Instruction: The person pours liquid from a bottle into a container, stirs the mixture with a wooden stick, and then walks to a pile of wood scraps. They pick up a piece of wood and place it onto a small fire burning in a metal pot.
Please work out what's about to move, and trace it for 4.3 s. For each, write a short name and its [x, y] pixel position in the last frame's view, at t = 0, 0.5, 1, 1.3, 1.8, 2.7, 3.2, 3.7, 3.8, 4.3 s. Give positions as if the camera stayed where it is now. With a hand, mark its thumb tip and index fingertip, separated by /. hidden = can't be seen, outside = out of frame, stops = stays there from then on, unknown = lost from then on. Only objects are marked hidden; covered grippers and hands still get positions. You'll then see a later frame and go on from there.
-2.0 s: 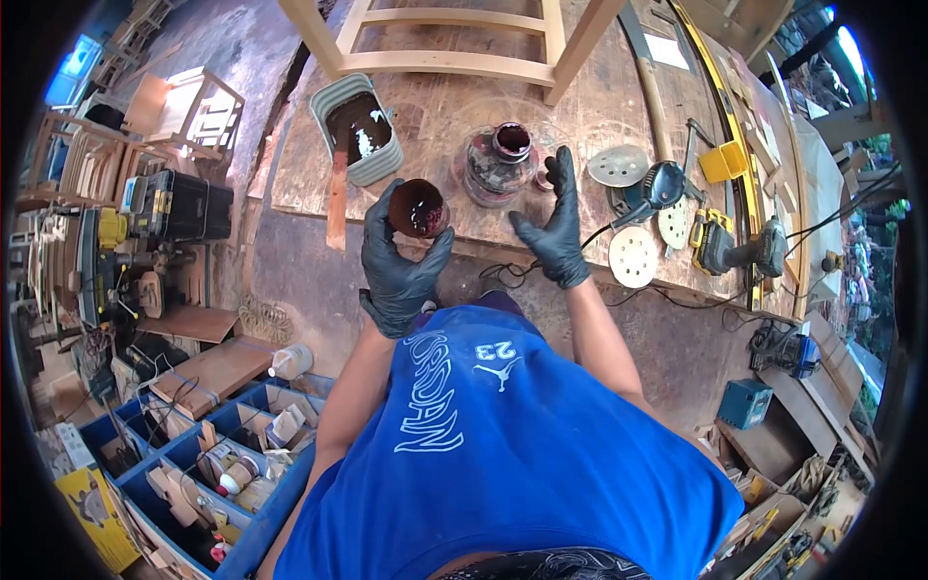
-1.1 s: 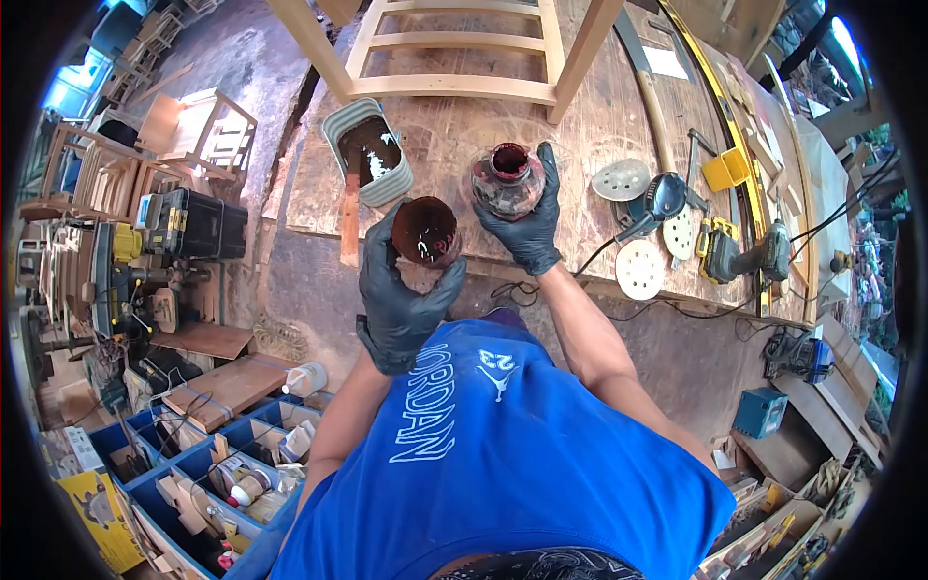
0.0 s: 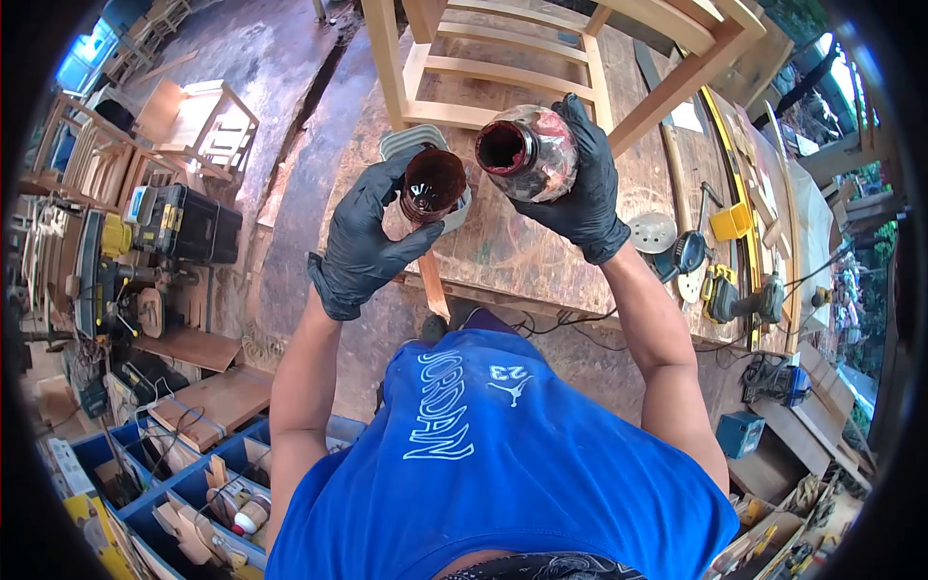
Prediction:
stained clear plastic bottle: [528, 152] [510, 135] [493, 127] [482, 127] [475, 126] [480, 132] [486, 135] [491, 145] [491, 145] [484, 137]
small red-stained plastic cup: [432, 186] [430, 167] [408, 162] [403, 167] [402, 167] [410, 170] stops
left hand: [434, 226]/[423, 160] [431, 203]/[423, 137] [411, 199]/[403, 133] [403, 207]/[398, 139] [401, 206]/[396, 139] [408, 204]/[404, 140] [415, 202]/[408, 139] [419, 207]/[410, 144] stops
right hand: [510, 189]/[564, 107] [500, 167]/[537, 89] [493, 162]/[514, 77] [488, 161]/[500, 77] [483, 156]/[491, 73] [489, 163]/[495, 81] [492, 168]/[503, 86] [492, 182]/[513, 96] [491, 180]/[513, 96] [489, 172]/[506, 88]

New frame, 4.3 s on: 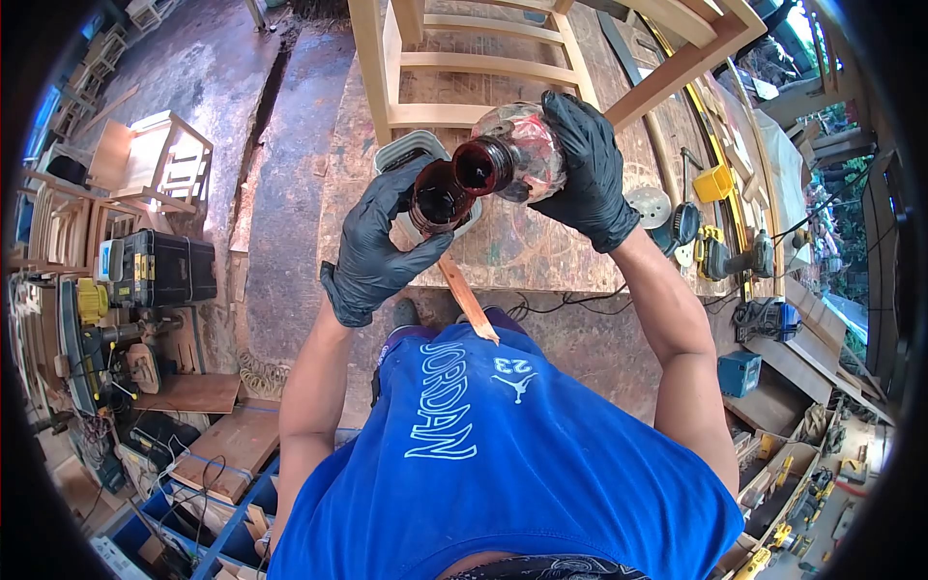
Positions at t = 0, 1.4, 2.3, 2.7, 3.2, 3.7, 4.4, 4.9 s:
stained clear plastic bottle: [515, 152] [523, 158] [573, 187] [583, 205] stops
small red-stained plastic cup: [441, 197] [452, 187] [401, 176] [393, 162] [409, 157] [410, 156] [427, 170] [439, 176]
left hand: [444, 237]/[434, 171] [461, 228]/[444, 158] [412, 209]/[396, 149] [387, 189]/[387, 132] [394, 174]/[411, 124] [389, 167]/[419, 123] [395, 161]/[432, 134] [412, 169]/[446, 155]
right hand: [515, 185]/[543, 102] [503, 199]/[549, 114] [534, 209]/[602, 171] [542, 220]/[610, 191] unknown

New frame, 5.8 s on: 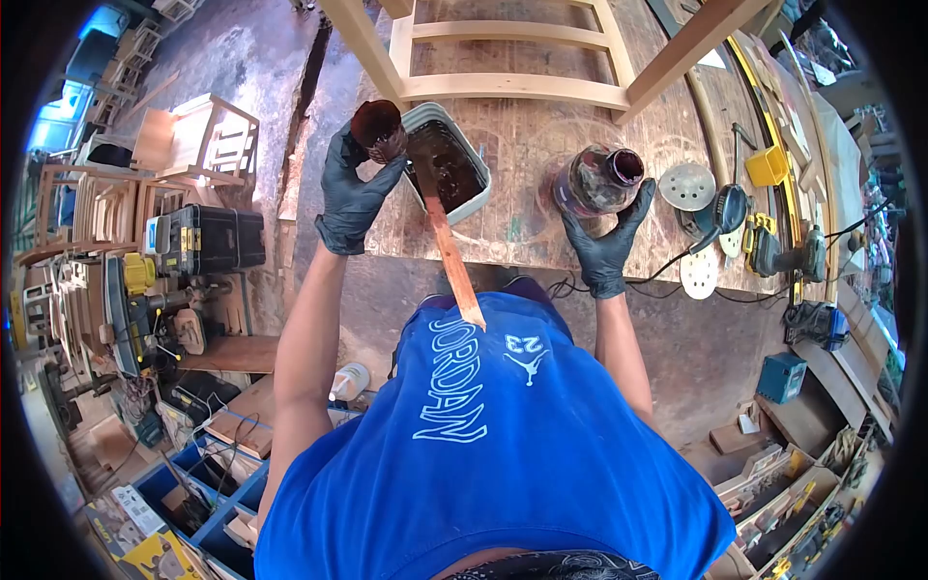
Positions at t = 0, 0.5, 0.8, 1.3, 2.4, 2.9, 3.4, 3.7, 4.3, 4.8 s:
stained clear plastic bottle: [599, 181] [600, 175] [575, 159] [532, 127] [514, 113] [508, 113] [503, 111] [513, 112] [541, 146] [589, 174]
small red-stained plastic cup: [378, 132] [379, 138] [409, 148] [432, 163] [421, 168] [420, 168] [416, 166] [419, 162] [431, 165] [418, 138]
left hand: [400, 160]/[372, 117] [403, 167]/[370, 123] [422, 179]/[395, 124] [438, 201]/[419, 136] [433, 213]/[409, 142] [429, 208]/[410, 141] [428, 211]/[405, 138] [427, 204]/[410, 130] [435, 197]/[419, 130] [389, 150]/[412, 101]
right hand: [565, 215]/[648, 182] [558, 193]/[635, 158] [539, 189]/[609, 128] [526, 164]/[560, 78] [519, 145]/[532, 55] [521, 146]/[527, 58] [517, 143]/[520, 55] [517, 150]/[530, 60] [508, 184]/[561, 107] [552, 195]/[626, 154]

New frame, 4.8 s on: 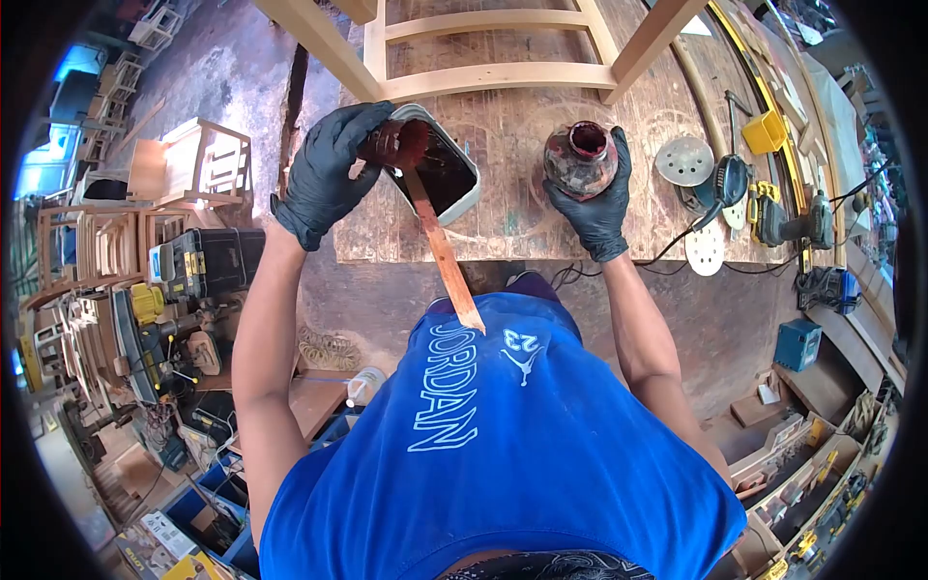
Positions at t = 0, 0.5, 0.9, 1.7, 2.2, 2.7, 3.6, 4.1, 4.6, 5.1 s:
stained clear plastic bottle: [580, 159] [597, 171] stops
small red-stained plastic cup: [397, 144] [418, 140] [418, 136] [409, 146] [408, 144] [408, 143] [421, 141] [422, 143] [419, 139] [429, 137]
round bottle cap: hidden hidden hidden [660, 154] [621, 159] [616, 156] [625, 164] [623, 165] [628, 159] [629, 160]
left hand: [371, 159]/[385, 107] [381, 137]/[421, 106] [379, 134]/[415, 106] [368, 142]/[402, 113] [368, 142]/[401, 113] [374, 140]/[402, 111] [412, 136]/[420, 125] [414, 139]/[418, 128] [403, 132]/[424, 113] [394, 127]/[430, 103]
right hand: [544, 185]/[616, 134] [554, 192]/[631, 149] [568, 205]/[639, 155] [650, 169]/[651, 138] [623, 167]/[604, 146] [605, 166]/[632, 144] [617, 177]/[612, 126] [617, 172]/[607, 133] [606, 181]/[623, 119] [597, 166]/[624, 129]

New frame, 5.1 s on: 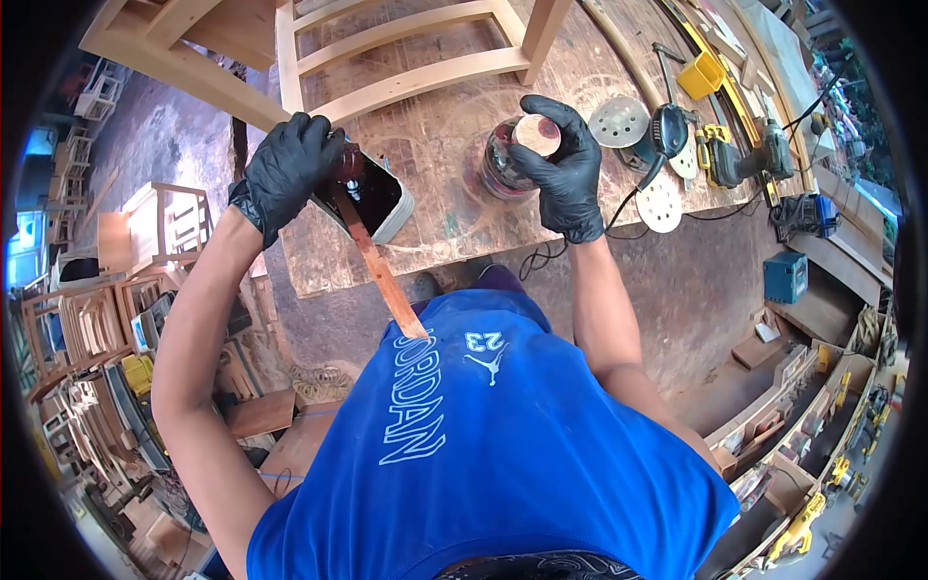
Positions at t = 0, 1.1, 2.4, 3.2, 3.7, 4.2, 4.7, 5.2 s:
stained clear plastic bottle: [512, 158] [518, 156] [596, 250] [618, 418] [608, 415] [602, 410] stops
small red-stained plastic cup: [344, 162] [333, 169] [241, 242] [666, 383] [630, 413] [586, 427] [599, 427] hidden
round bottle cap: [536, 136] [541, 132] [657, 249] [627, 429] [615, 423] [609, 419] [626, 420] hidden
left hand: [310, 161]/[337, 130] [305, 168]/[330, 135] [217, 214]/[225, 180] [613, 349]/[622, 326] [600, 407]/[616, 404] [566, 421]/[579, 423] [573, 397]/[589, 394] [588, 364]/[591, 340]
right hand: [508, 150]/[529, 105] [505, 151]/[538, 105] [622, 305]/[671, 268] [629, 424]/[632, 431] [615, 418]/[615, 425] [609, 414]/[609, 420] [613, 426]/[619, 435] [634, 383]/[651, 375]

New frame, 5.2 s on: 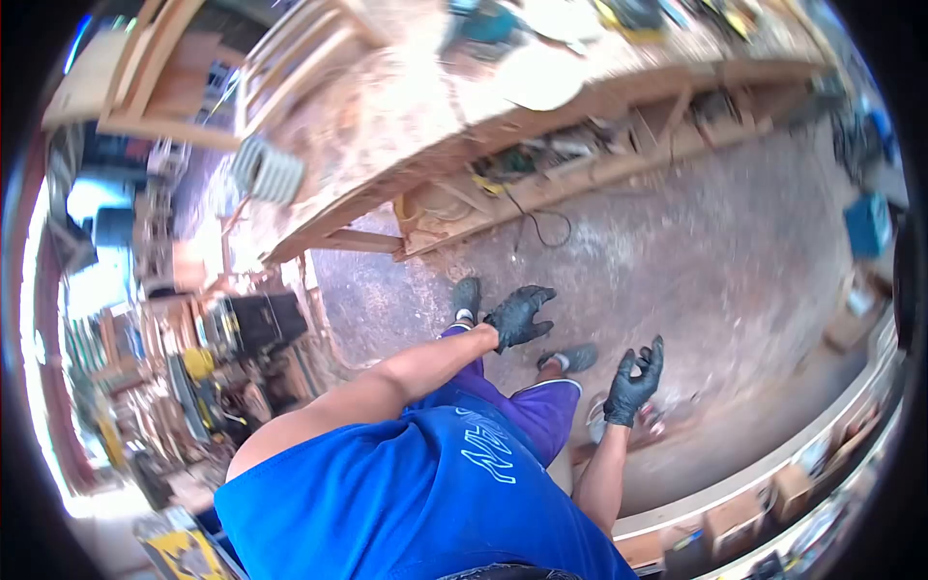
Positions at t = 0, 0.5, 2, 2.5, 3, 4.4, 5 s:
flat wooden stirring stick: [235, 215] [235, 215] [238, 135] [263, 131] [260, 112] stops
left hand: [545, 326]/[548, 293] [307, 288]/[297, 271] [233, 204]/[224, 191] [246, 221]/[232, 197] [240, 217]/[221, 212] stops
right hand: [626, 355]/[653, 342] [246, 226]/[224, 200] [228, 162]/[241, 155] [255, 162]/[262, 153] [254, 148]/[261, 144] [252, 152]/[259, 147] [247, 156]/[250, 146]

